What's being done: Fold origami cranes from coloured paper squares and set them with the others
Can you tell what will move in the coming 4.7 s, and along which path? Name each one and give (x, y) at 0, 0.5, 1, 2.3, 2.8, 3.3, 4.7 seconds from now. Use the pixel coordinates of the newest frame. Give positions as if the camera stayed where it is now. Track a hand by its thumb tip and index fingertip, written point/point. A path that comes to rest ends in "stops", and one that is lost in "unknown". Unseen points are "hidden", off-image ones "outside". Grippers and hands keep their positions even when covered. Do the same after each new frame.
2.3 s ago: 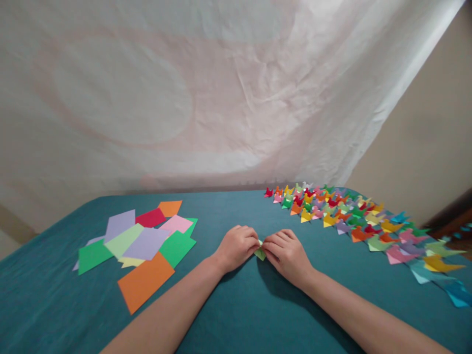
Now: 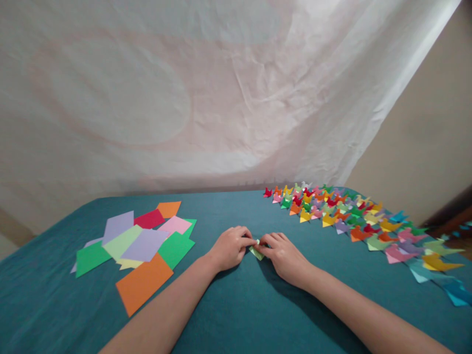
left hand: (245, 247)/(258, 245) (246, 244)/(257, 245) (247, 244)/(258, 244) (248, 246)/(258, 246) (249, 246)/(258, 246) (249, 247)/(258, 246) (256, 257)/(256, 257)
right hand: (264, 252)/(253, 250) (262, 256)/(256, 250) (262, 257)/(256, 252) (280, 273)/(255, 256) (293, 275)/(257, 263) (296, 271)/(259, 270) (283, 269)/(260, 272)

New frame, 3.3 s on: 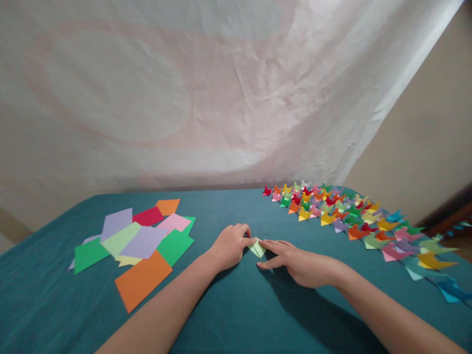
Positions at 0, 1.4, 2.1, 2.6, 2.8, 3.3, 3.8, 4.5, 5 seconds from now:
light green folded origami paper: (257, 249) (260, 248) (259, 248) (260, 247) (260, 246) (258, 245) (259, 233) (261, 237) (259, 240)
left hand: (248, 244)/(257, 243) (255, 255)/(256, 254) (252, 248)/(258, 248) (249, 250)/(258, 252) (249, 251)/(259, 251) (256, 245)/(258, 242) (257, 238)/(256, 241) (258, 247)/(262, 235) (253, 247)/(257, 248)
right hand: (295, 269)/(258, 267) (281, 266)/(259, 269) (267, 251)/(259, 247) (269, 246)/(261, 244) (263, 249)/(264, 242) (261, 248)/(263, 246) (266, 239)/(265, 242) (267, 242)/(266, 246) (263, 253)/(262, 254)

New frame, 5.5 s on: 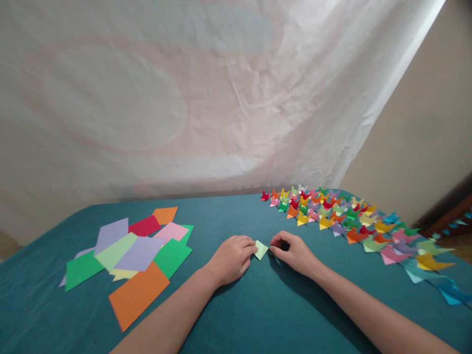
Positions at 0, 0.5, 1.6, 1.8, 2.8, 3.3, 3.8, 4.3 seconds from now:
left hand: (250, 257)/(261, 253) (256, 258)/(262, 251) (257, 258)/(261, 254) (257, 258)/(261, 254) (258, 259)/(262, 251) (261, 262)/(261, 246) (259, 256)/(261, 245) (258, 252)/(260, 238)

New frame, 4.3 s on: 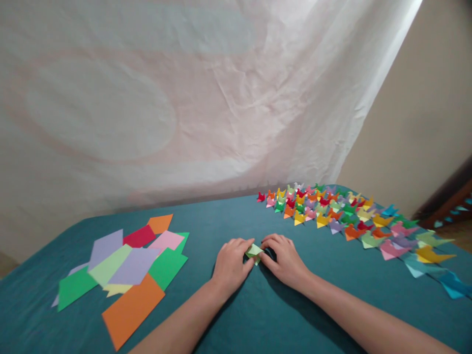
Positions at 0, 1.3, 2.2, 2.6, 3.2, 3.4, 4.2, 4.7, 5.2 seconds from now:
left hand: (254, 257)/(256, 242) (256, 260)/(255, 243) (256, 254)/(254, 238) (254, 248)/(256, 242) (256, 247)/(260, 243) (256, 246)/(260, 241) (255, 246)/(260, 245) (257, 247)/(261, 247) (260, 255)/(263, 247)

